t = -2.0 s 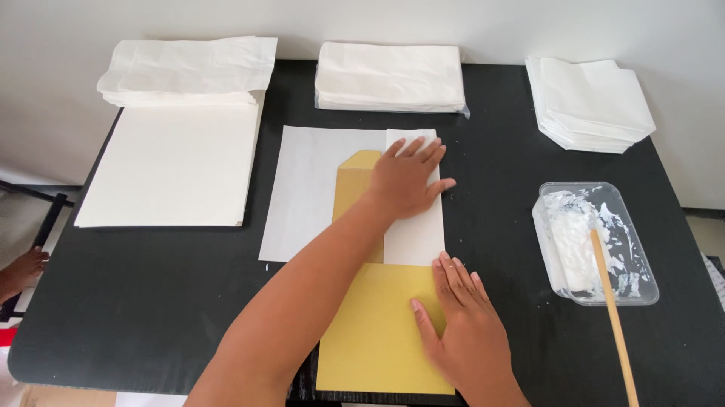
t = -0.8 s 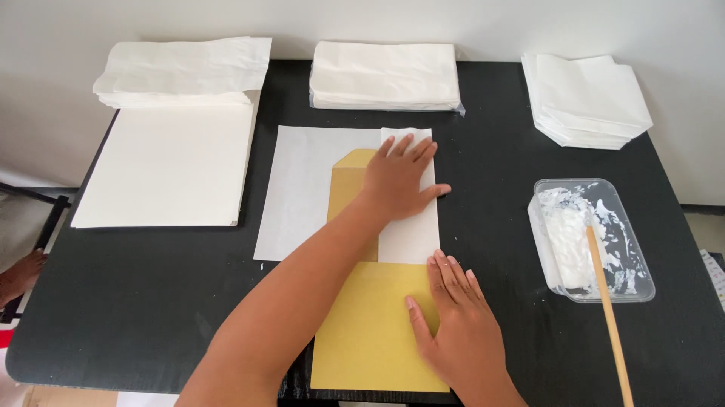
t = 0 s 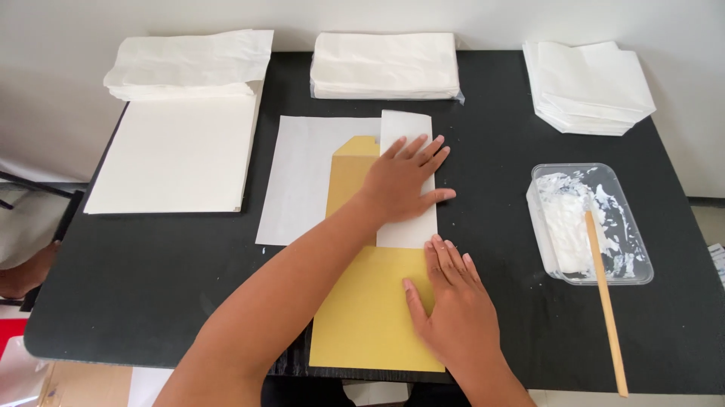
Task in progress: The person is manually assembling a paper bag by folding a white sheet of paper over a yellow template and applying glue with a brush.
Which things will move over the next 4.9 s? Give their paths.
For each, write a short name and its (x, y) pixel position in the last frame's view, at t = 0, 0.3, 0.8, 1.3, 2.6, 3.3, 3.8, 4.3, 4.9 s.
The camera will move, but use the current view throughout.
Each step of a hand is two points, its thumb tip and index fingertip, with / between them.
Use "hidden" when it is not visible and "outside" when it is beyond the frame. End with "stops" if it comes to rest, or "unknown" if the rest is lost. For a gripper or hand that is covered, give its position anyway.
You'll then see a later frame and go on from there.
wooden glue brush: (604, 288) (604, 288) (604, 288) (604, 288) (604, 288) (620, 295) outside outside outside
white paper sheet with folded flap: (348, 181) (348, 180) (350, 187) (380, 211) (378, 218) stops
yellow bag template: (376, 262) (376, 262) (380, 268) (413, 299) (413, 294) stops
left hand: (451, 188)/(446, 144) (445, 173)/(435, 129) (442, 162)/(429, 126) (476, 189)/(460, 149) (447, 322)/(454, 269) (452, 327)/(460, 271) stops
right hand: (408, 285)/(428, 243) (409, 287)/(428, 245) (411, 295)/(431, 252) (448, 335)/(466, 287) (464, 348)/(474, 308) (644, 324)/(624, 306) outside outside outside

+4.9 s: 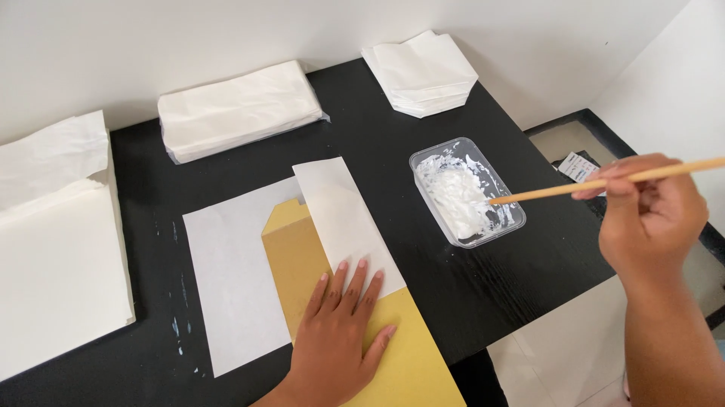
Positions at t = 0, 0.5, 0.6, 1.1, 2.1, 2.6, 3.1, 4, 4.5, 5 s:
wooden glue brush: (600, 183) (604, 154) (592, 132) (574, 118) (528, 144) (552, 112) (341, 151) (192, 235) (188, 239) (186, 237)
left hand: (394, 327)/(382, 273) (394, 327)/(382, 273) (394, 326)/(381, 273) (393, 328)/(379, 275) (391, 329)/(376, 276) (396, 333)/(381, 289) (408, 350)/(379, 292) (418, 311)/(417, 283) (412, 303)/(412, 287) (412, 306)/(413, 284)
right hand: (618, 167)/(608, 179) (635, 133)/(635, 143) (615, 108)/(616, 121) (581, 95)/(589, 108) (543, 148)/(516, 146) (611, 72)/(587, 97) (360, 87)/(362, 100) (129, 227)/(156, 228) (122, 233)/(149, 231) (117, 234)/(146, 230)

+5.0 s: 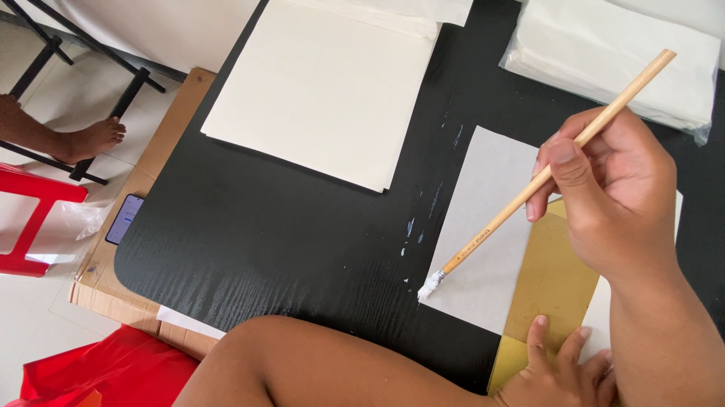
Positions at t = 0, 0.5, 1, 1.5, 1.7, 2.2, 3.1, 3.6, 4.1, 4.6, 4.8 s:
wooden glue brush: (546, 174) (576, 175) (579, 171) (575, 161) (569, 163) (542, 168) (582, 154) (586, 147) (594, 141) (599, 140) (601, 138)
left hand: (603, 391)/(613, 369) (596, 393)/(615, 372) (609, 350)/(603, 324) (613, 358)/(590, 321) (615, 355)/(580, 311) (613, 356)/(578, 311) (612, 357)/(596, 321) (613, 357)/(608, 334) (609, 361)/(610, 336) (611, 357)/(602, 325) (609, 356)/(604, 329)
right hand: (545, 134)/(551, 146) (607, 133)/(604, 138) (635, 101)/(628, 114) (588, 105)/(588, 124) (581, 111)/(580, 128) (548, 130)/(550, 145) (610, 115)/(602, 120) (605, 103)/(605, 121) (607, 105)/(605, 120) (621, 97)/(622, 104) (628, 102)/(625, 112)

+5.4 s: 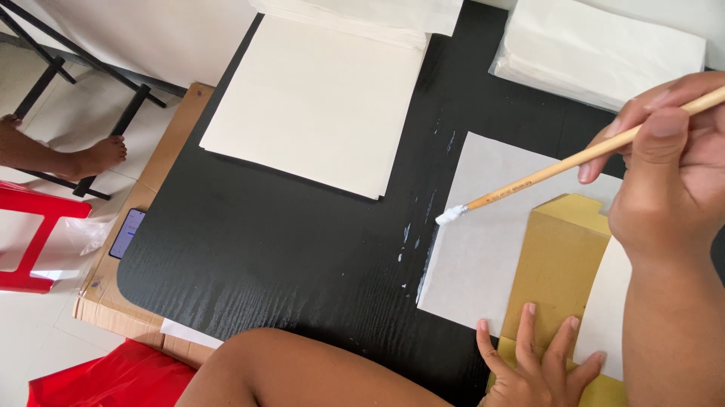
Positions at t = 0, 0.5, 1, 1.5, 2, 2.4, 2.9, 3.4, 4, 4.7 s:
wooden glue brush: (597, 150) (587, 154) (589, 146) (601, 141) (597, 134) (596, 135) (609, 130) (617, 121) (615, 122) (621, 116)
left hand: (608, 359)/(588, 322) (602, 362)/(606, 337) (603, 360)/(590, 325) (603, 360)/(592, 324) (604, 358)/(584, 318) (603, 361)/(586, 320) (600, 361)/(605, 332) stops
right hand: (669, 108)/(651, 112) (619, 131)/(611, 117) (625, 115)/(619, 107) (664, 100)/(651, 96) (648, 104)/(640, 97) (641, 103)/(634, 98) (659, 100)/(647, 97) (653, 98)/(645, 94) (678, 75)/(677, 84) (678, 73)/(681, 82)

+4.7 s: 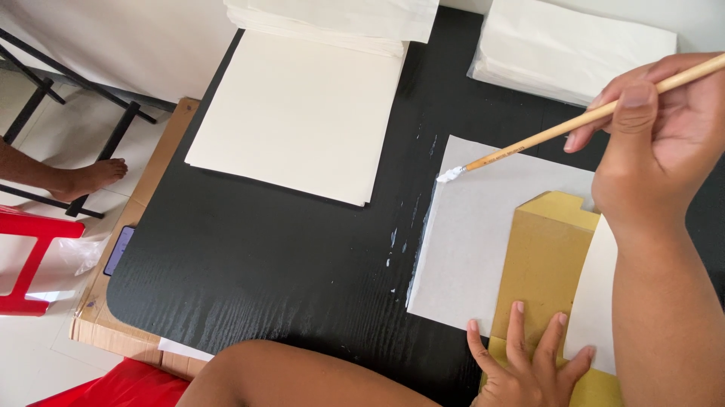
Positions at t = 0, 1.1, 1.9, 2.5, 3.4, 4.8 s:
wooden glue brush: (590, 116) (601, 114) (598, 106) (604, 106) (607, 105) (613, 106)
left hand: (596, 356)/(595, 334) (594, 356)/(594, 331) (590, 363)/(605, 338) (591, 362)/(609, 342) (594, 363)/(601, 336) (595, 361)/(605, 337)
right hand: (640, 74)/(645, 82) (642, 86)/(642, 78) (663, 63)/(655, 74) (649, 79)/(648, 81) (639, 78)/(678, 55) (628, 80)/(672, 69)

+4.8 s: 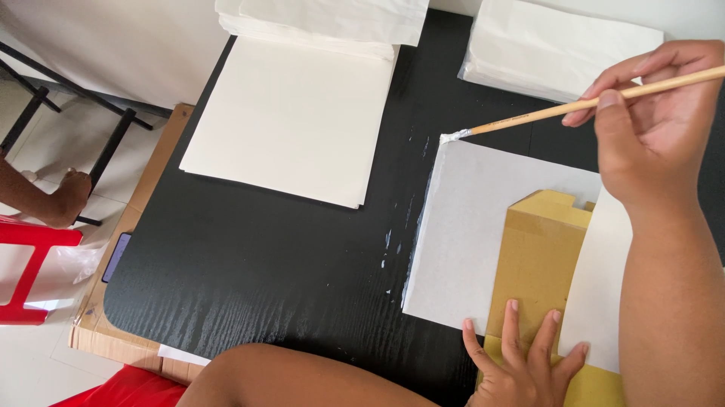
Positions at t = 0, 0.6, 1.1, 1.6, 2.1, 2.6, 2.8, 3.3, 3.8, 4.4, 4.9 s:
wooden glue brush: (591, 103) (702, 63) outside outside outside outside (682, 81) (594, 73) (588, 71) (594, 71) (595, 70)
left hand: (585, 355)/(594, 331) (556, 372)/(585, 340) outside/(594, 349) outside/(599, 352) outside/(598, 352) outside/(595, 346) outside/(597, 341) (556, 363)/(592, 337) (565, 356)/(593, 330) (548, 357)/(587, 332) (548, 358)/(589, 334)
right hand: (604, 78)/(645, 66) outside outside outside outside outside outside (585, 48)/(622, 35) (579, 37)/(612, 26) (600, 35)/(631, 28) (602, 35)/(628, 32)

